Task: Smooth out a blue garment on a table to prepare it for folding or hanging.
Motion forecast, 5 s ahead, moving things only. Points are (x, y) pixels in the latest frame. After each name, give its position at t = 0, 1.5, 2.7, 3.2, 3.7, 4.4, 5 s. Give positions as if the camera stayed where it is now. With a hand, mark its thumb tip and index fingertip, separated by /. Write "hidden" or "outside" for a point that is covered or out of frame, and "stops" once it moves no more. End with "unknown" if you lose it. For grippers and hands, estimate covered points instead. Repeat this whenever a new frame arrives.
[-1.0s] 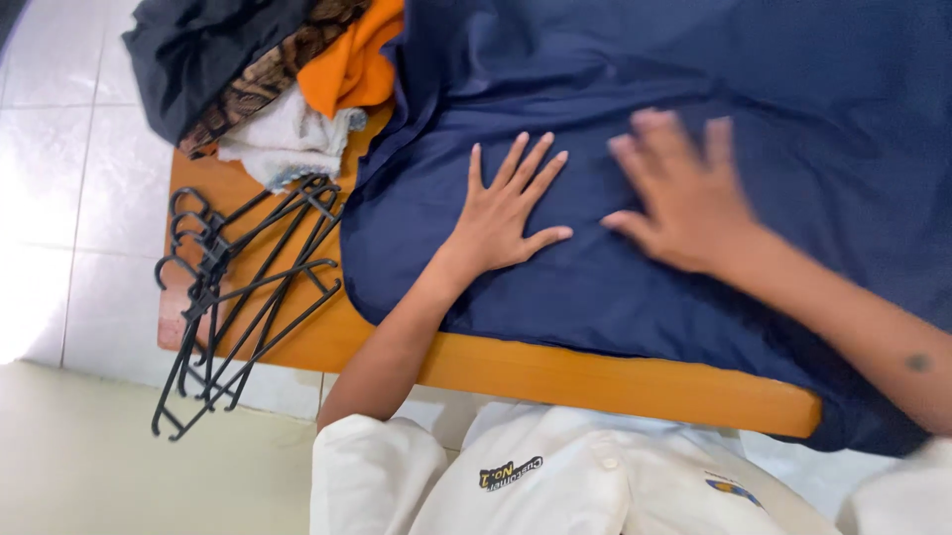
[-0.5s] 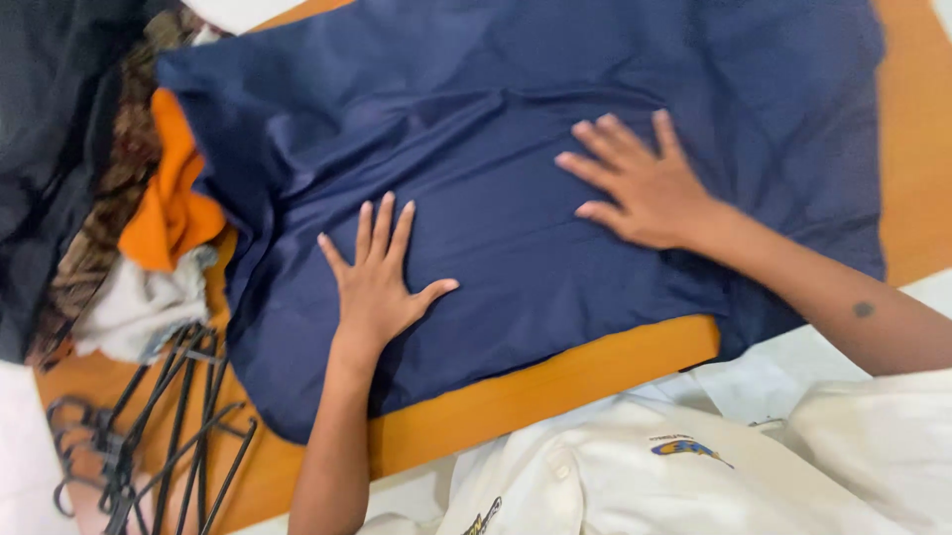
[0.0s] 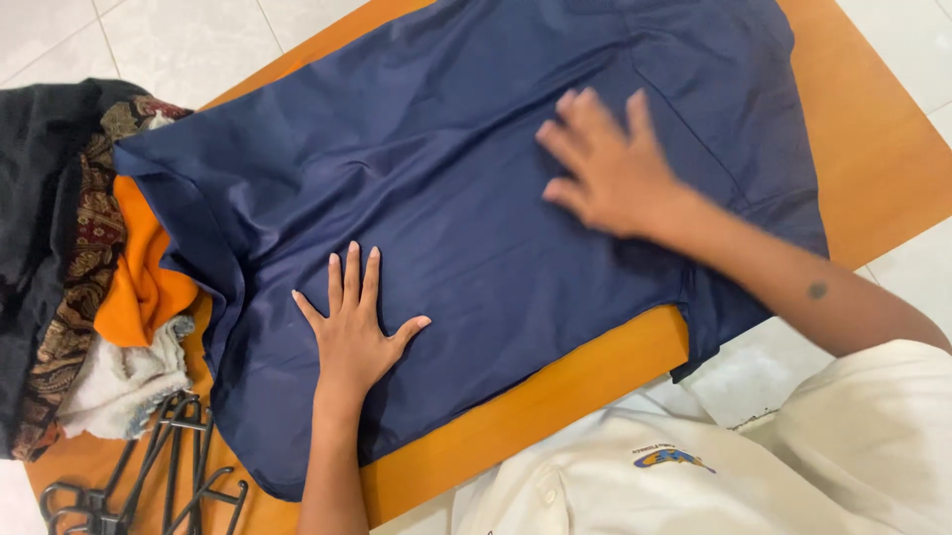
navy blue shirt: (476, 223) (476, 204) (488, 206) (487, 208) (488, 206) (487, 207) (483, 212)
left hand: (429, 317)/(375, 251) (525, 232)/(512, 166) (521, 228)/(512, 167) (522, 228)/(511, 168) (520, 228)/(511, 168) (519, 231)/(510, 172) (530, 267)/(549, 233)
right hand: (551, 192)/(548, 133) (572, 196)/(569, 139) (552, 225)/(544, 163) (581, 171)/(599, 103) (620, 124)/(652, 67) (589, 160)/(605, 94) (602, 150)/(618, 101)

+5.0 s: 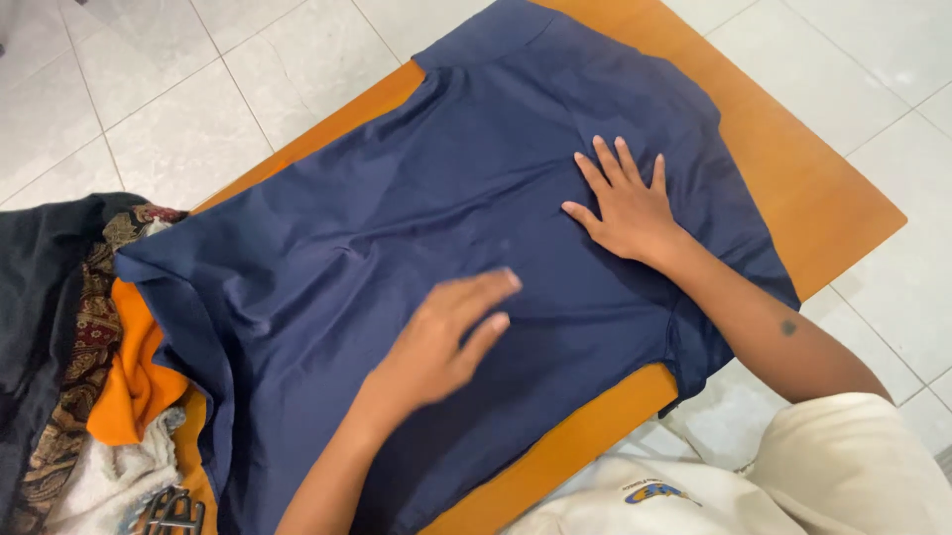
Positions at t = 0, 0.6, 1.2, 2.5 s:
left hand: (505, 326)/(521, 291) outside/(670, 532) outside (534, 228)/(540, 196)
right hand: (568, 204)/(578, 159) (539, 261)/(528, 202) (538, 265)/(527, 204) (563, 223)/(564, 167)

